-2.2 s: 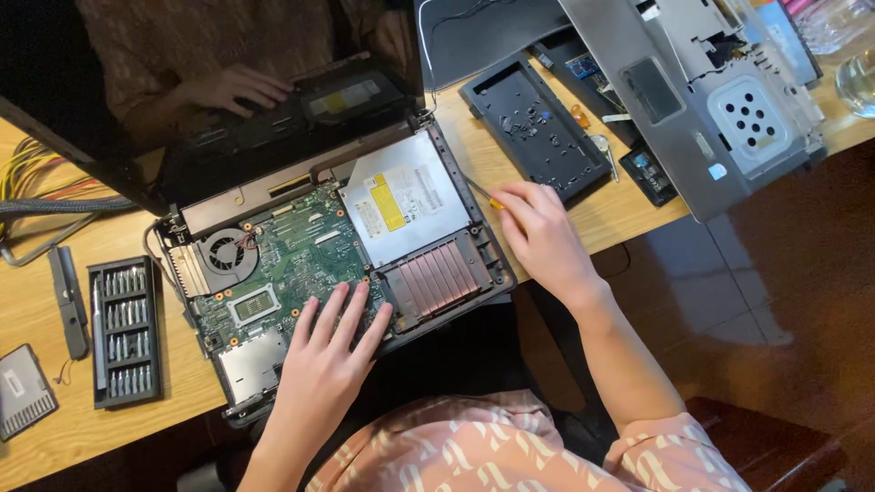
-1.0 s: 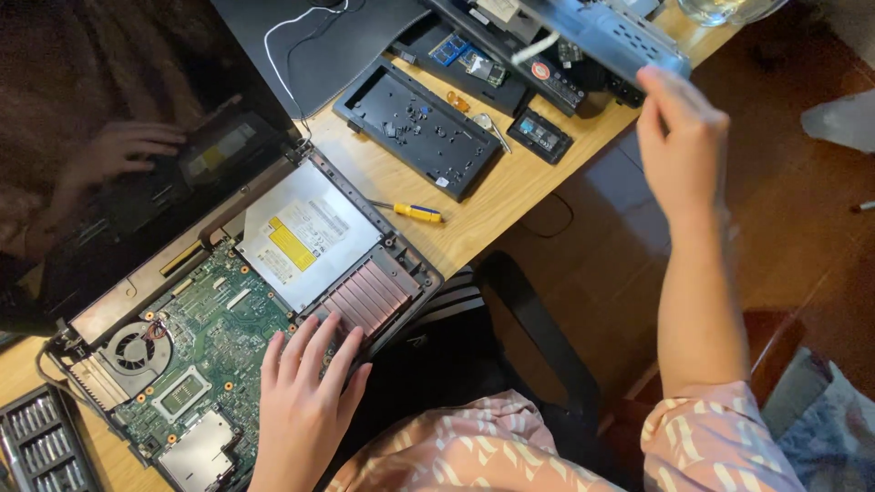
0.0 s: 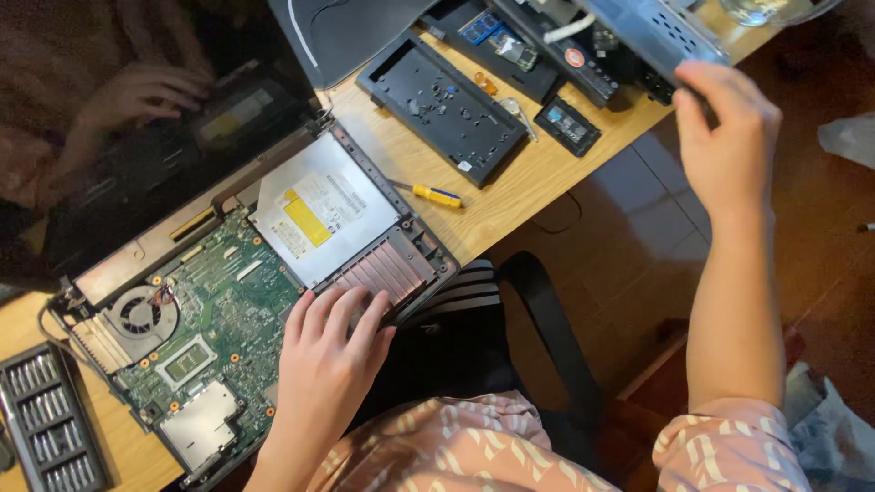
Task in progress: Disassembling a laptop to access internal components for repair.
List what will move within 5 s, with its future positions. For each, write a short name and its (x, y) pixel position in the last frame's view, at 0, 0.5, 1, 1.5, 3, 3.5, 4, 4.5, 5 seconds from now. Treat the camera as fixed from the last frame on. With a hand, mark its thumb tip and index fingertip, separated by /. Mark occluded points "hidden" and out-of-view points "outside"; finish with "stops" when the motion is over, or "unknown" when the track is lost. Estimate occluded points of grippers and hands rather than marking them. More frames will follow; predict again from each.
gray laptop palm rest cover: (654, 27) (560, 41) (560, 41) (560, 41) (560, 41) (560, 41) (560, 41) (600, 29) (630, 24)
glossy black laptop screen: (137, 116) (137, 116) (137, 116) (79, 158) (40, 118) (40, 111) (287, 25) stops
left hand: (389, 330)/(379, 292) (332, 353)/(319, 302) outside outside outside outside (390, 128)/(392, 119) (484, 107)/(479, 100) (542, 65)/(548, 53)
right hand: (687, 98)/(686, 74) (599, 155)/(607, 120) (436, 79)/(424, 85) outside outside outside (522, 67)/(535, 46) (609, 116)/(613, 79) (643, 78)/(645, 43)

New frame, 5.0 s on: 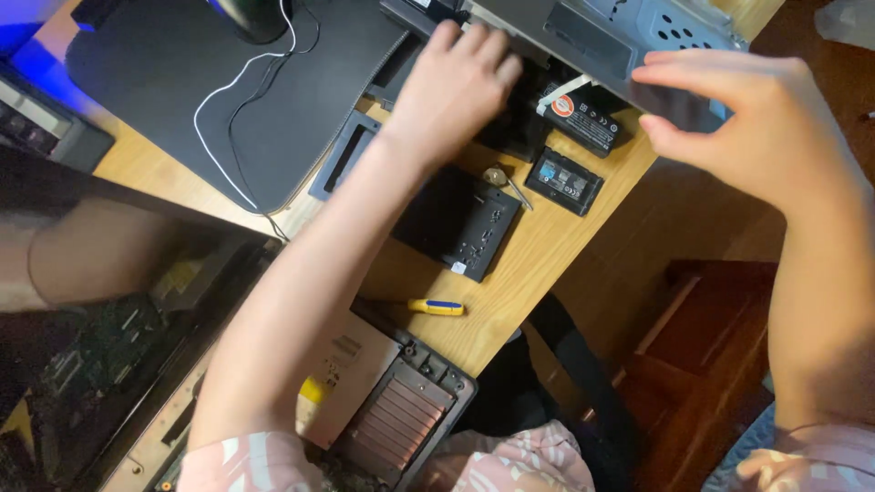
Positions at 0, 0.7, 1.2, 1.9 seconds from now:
gray laptop palm rest cover: (615, 34) (629, 54) (645, 54) (607, 48)
long black laptop battery: (540, 89) (540, 89) (540, 89) (508, 90)
left hand: (497, 80)/(502, 63) (550, 250)/(529, 230) (476, 131)/(475, 105) (462, 11)/(468, 70)
right hand: (645, 123)/(642, 71) (644, 126)/(651, 81) (660, 104)/(657, 60) (646, 114)/(637, 75)

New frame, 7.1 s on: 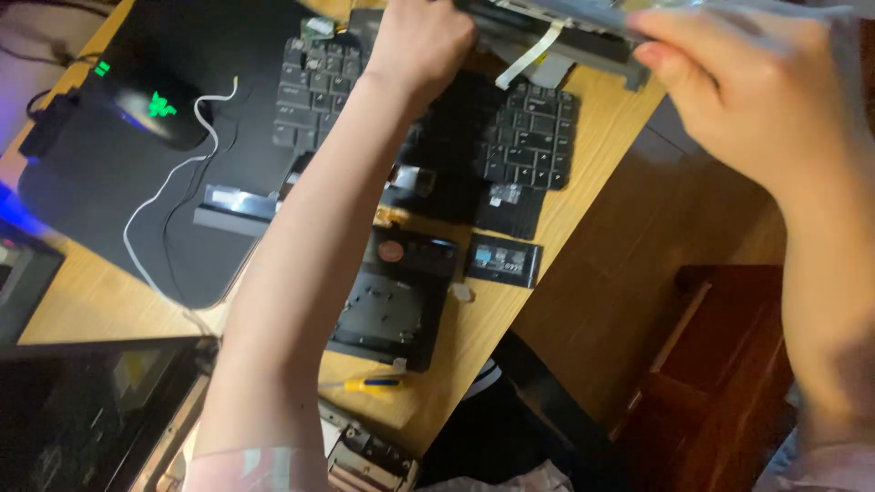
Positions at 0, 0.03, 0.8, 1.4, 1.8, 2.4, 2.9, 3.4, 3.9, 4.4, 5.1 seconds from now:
gray laptop palm rest cover: (598, 13) (598, 13) (528, 9) (517, 36) (484, 10) (457, 33) stops
small red screwdriver: hidden hidden hidden hidden hidden (387, 372) (263, 430) outside outside outside (248, 483)
thin metal tool: hidden hidden hidden hidden hidden (358, 406) outside outside outside outside outside
left hand: (460, 39)/(456, 42) (461, 37)/(458, 42) (489, 40)/(491, 20) (481, 194)/(491, 181) (432, 259)/(429, 228) (372, 421)/(339, 422) outside outside outside outside outside

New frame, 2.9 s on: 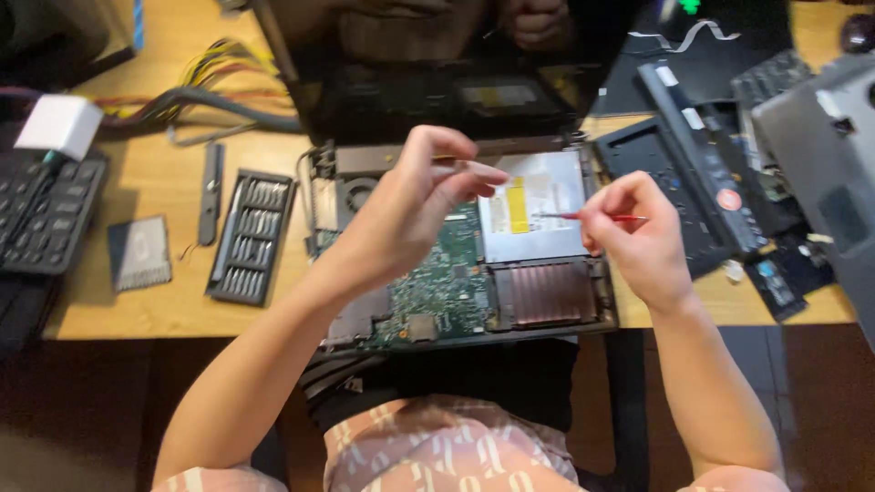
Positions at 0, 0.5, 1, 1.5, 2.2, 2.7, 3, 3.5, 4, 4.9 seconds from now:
small red screwdriver: (591, 216) (498, 213) (496, 240) (495, 232) (506, 234) (497, 245) (498, 245) (505, 247) (502, 248) (520, 238)
thin metal tool: (472, 167) (423, 183) (423, 231) (412, 226) (409, 219) (434, 243) (435, 232) (439, 237) (438, 239) (457, 242)
left hand: (474, 184)/(478, 155) (410, 203)/(407, 196) (408, 244)/(412, 227) (409, 240)/(406, 224) (396, 238)/(407, 215) (416, 258)/(425, 240) (416, 255)/(425, 233) (411, 260)/(432, 238) (411, 260)/(431, 238) (435, 258)/(446, 243)
right hand: (590, 216)/(607, 209) (490, 222)/(471, 211) (473, 247)/(479, 240) (474, 245)/(474, 237) (486, 243)/(482, 233) (482, 257)/(480, 247) (484, 256)/(481, 247) (486, 255)/(482, 245) (482, 255)/(480, 245) (503, 254)/(499, 246)

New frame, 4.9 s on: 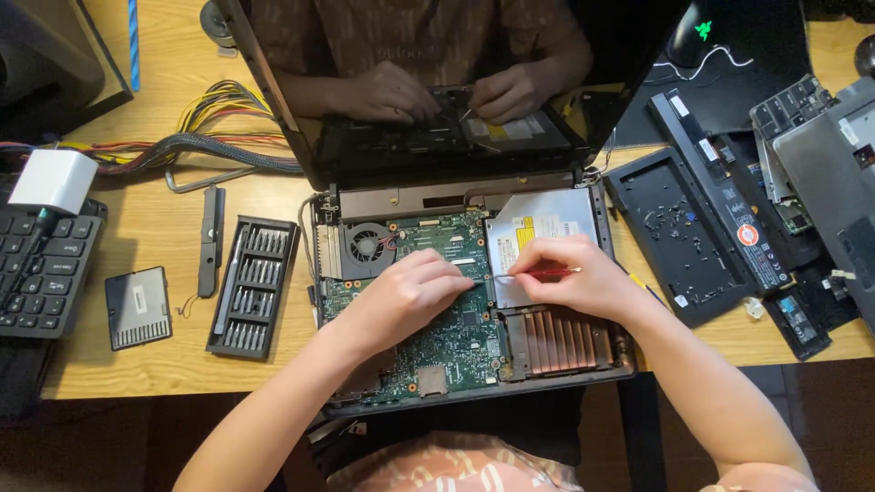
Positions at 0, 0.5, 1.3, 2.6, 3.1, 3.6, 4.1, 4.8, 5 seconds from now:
small red screwdriver: (540, 273) (531, 285) (531, 289) (534, 294) (536, 287) (533, 295) stops

